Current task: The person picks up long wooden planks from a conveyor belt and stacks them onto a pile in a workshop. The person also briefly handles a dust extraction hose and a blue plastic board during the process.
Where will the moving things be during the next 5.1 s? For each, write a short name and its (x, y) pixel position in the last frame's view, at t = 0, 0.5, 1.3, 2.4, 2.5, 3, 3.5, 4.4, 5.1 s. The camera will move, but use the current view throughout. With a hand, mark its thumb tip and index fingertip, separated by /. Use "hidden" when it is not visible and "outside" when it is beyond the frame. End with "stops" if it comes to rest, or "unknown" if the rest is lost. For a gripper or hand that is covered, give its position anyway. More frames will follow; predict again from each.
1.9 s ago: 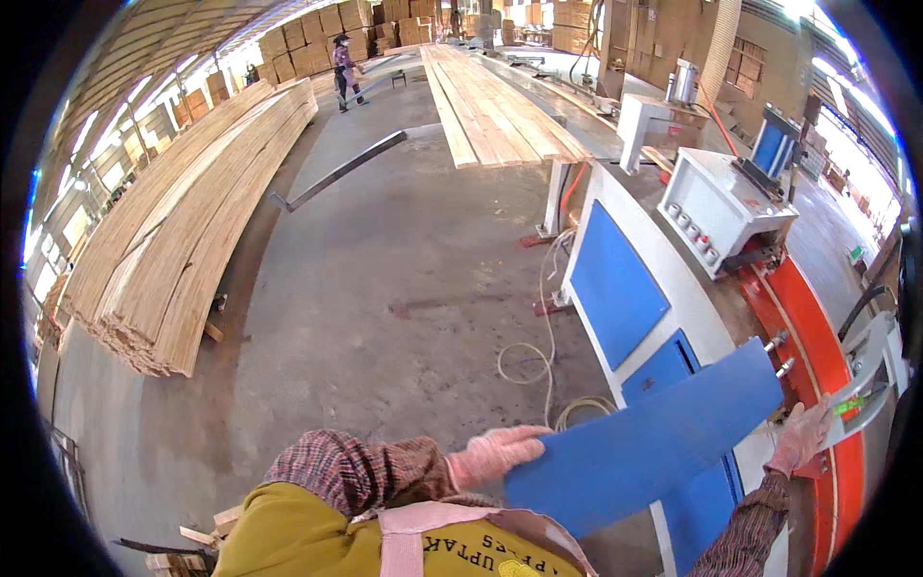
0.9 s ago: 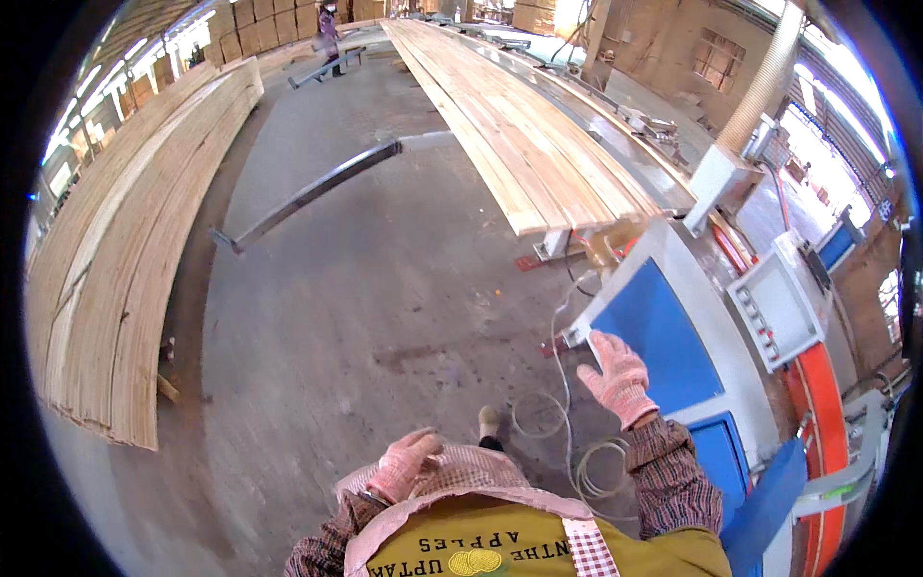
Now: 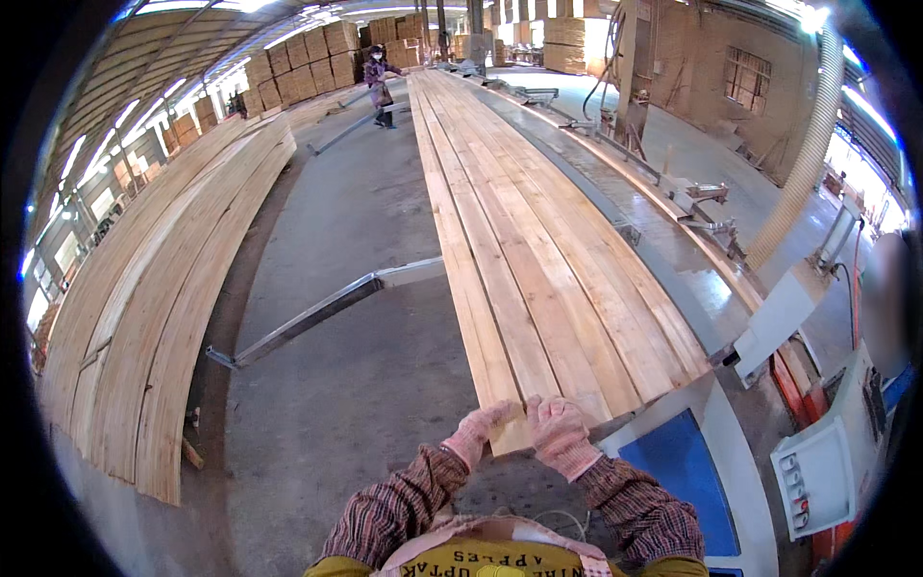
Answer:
bundle of long wooden planks: (476, 245) (449, 235) (470, 247) (481, 246) (478, 248) (476, 257) (479, 246) (463, 230) (345, 247)
left hand: (509, 408)/(515, 407) (524, 389)/(497, 386) (538, 392)/(499, 370) (551, 378)/(488, 351) (552, 379)/(486, 350) (553, 383)/(483, 350) (548, 377)/(483, 351) (543, 381)/(480, 358) (323, 436)/(351, 437)
right hand: (541, 422)/(540, 397) (521, 434)/(532, 403) (565, 423)/(570, 392) (571, 413)/(569, 386) (561, 420)/(562, 390) (631, 371)/(635, 338) (573, 374)/(577, 361) (576, 374)/(547, 377) (320, 408)/(331, 411)

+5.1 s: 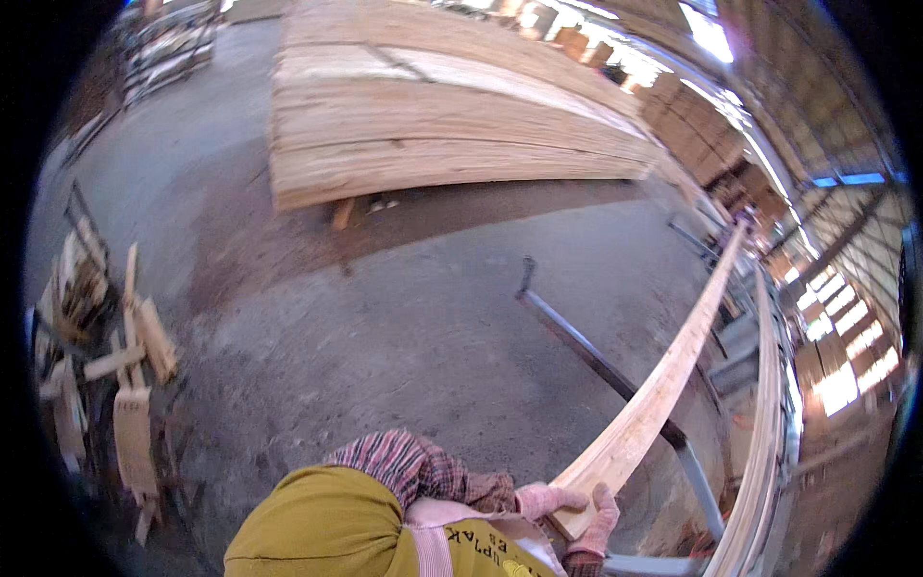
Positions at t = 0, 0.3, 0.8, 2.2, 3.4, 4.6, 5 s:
bundle of long wooden planks: (675, 368) (658, 335) (585, 208) (397, 25) outside (347, 1) (349, 1)
left hand: (586, 502)/(577, 509) (588, 427)/(570, 429) (455, 264)/(446, 275) (341, 32)/(350, 38) outside (307, 15)/(311, 5) (310, 19)/(314, 12)
right hand: (610, 488)/(588, 477) (616, 413)/(581, 406) (495, 251)/(473, 258) (359, 29)/(358, 38) outside/(324, 4) (314, 16)/(328, 12) (309, 51)/(317, 57)

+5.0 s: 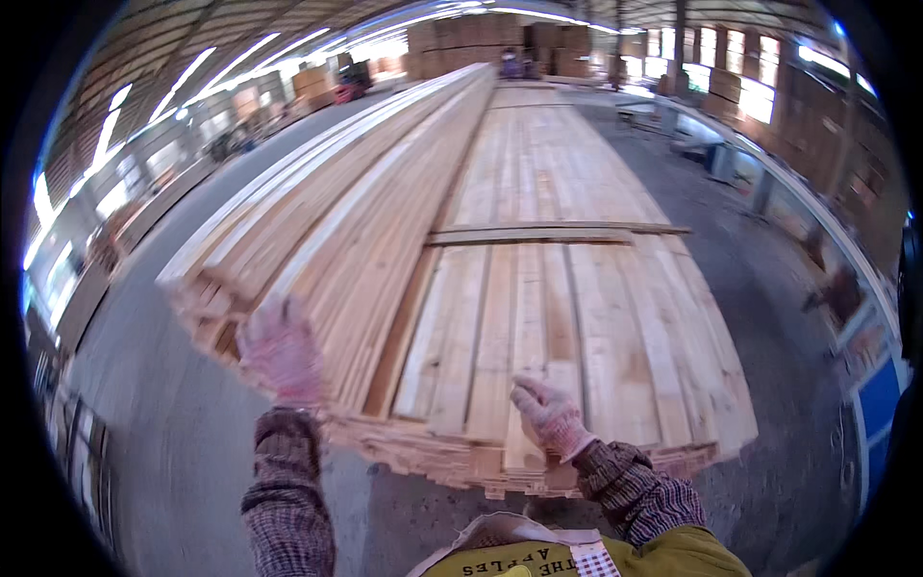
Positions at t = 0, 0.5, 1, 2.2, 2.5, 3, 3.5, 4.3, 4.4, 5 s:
left hand: (302, 331)/(289, 303) (582, 323)/(569, 319) unknown
right hand: (515, 396)/(519, 381) (686, 451)/(680, 444) (787, 537)/(777, 542) (836, 477)/(827, 483) (851, 451)/(845, 456) (845, 436)/(840, 442) (855, 411)/(848, 419) (872, 375)/(867, 380) (872, 369)/(869, 373) (887, 306)/(885, 305)

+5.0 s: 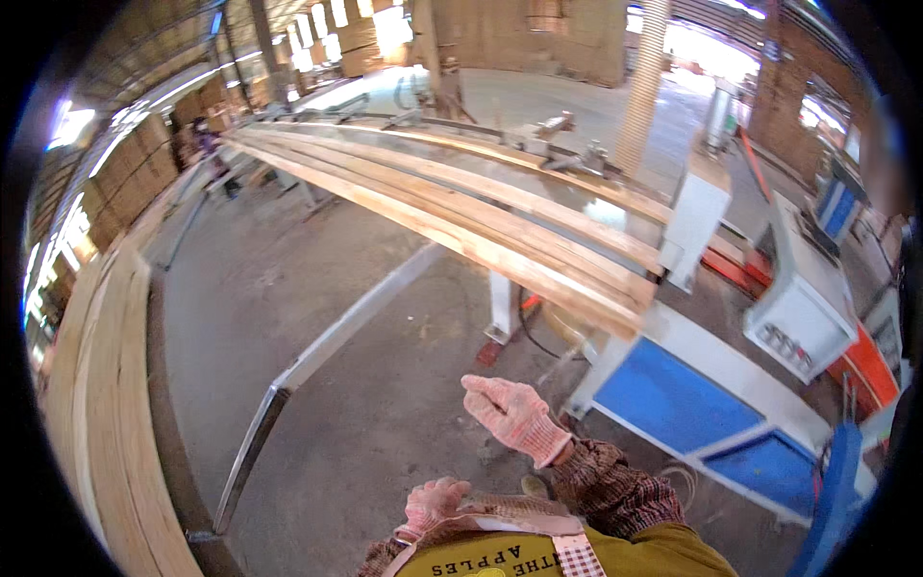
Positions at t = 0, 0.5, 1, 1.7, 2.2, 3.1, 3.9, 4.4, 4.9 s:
bundle of long wooden planks: (440, 209) (440, 209) (422, 205) (387, 260) (321, 362) (270, 347) (261, 345) (274, 354) (282, 370)
left hand: (476, 511)/(466, 490) (510, 479)/(489, 465) (508, 469)/(492, 455) (514, 464)/(482, 449) (425, 529)/(408, 516) (438, 523)/(373, 527) (437, 530)/(375, 526) (437, 527)/(384, 524) (460, 526)/(371, 514)
right hand: (472, 400)/(472, 379) (511, 348)/(505, 331) (537, 218)/(542, 206) (503, 288)/(522, 283) (427, 490)/(416, 461) (441, 544)/(407, 491) (459, 483)/(438, 442) (438, 507)/(407, 467) (429, 505)/(410, 465)

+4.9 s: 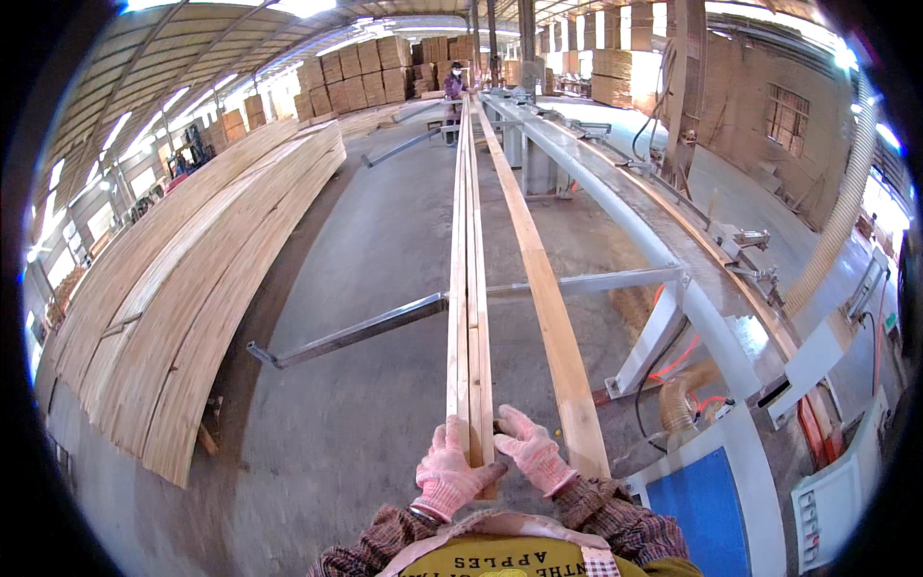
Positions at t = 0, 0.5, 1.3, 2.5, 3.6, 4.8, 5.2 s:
bundle of long wooden planks: (470, 281) (478, 274) (474, 271) (250, 311) (135, 314) (76, 334) (71, 335)
left hand: (506, 471)/(449, 419) (493, 473)/(439, 421) (495, 487)/(441, 437) (220, 439)/(240, 440) (121, 397)/(130, 401) (65, 381)/(72, 385) (59, 375)/(65, 378)
right hand: (499, 440)/(506, 407) (551, 434)/(546, 433) (495, 427)/(444, 435) (241, 408)/(244, 424) (130, 373)/(136, 379) (69, 372)/(75, 376) (65, 369)/(71, 372)

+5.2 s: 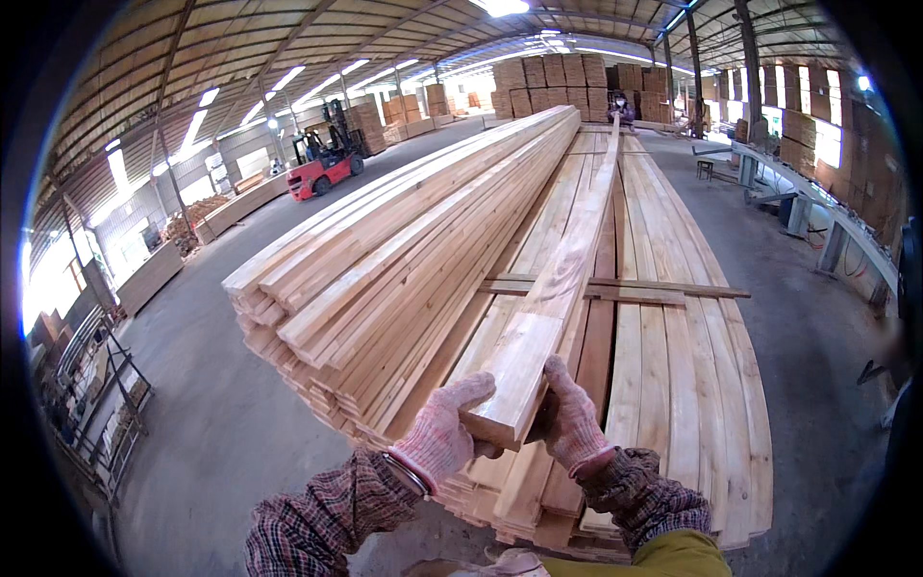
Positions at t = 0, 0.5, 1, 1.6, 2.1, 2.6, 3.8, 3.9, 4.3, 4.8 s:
bundle of long wooden planks: (574, 252) (474, 179) (424, 183) (395, 181) (385, 199) (385, 199) hidden hidden hidden hidden
left hand: (482, 378)/(496, 388) (354, 224)/(388, 240) (314, 300)/(312, 251) (311, 290)/(303, 257) (341, 290)/(334, 254) (502, 386)/(488, 334) unknown
right hand: (553, 359)/(527, 367) (421, 226)/(396, 262) (353, 287)/(374, 291) (332, 288)/(352, 244) (434, 418)/(460, 399) outside unknown

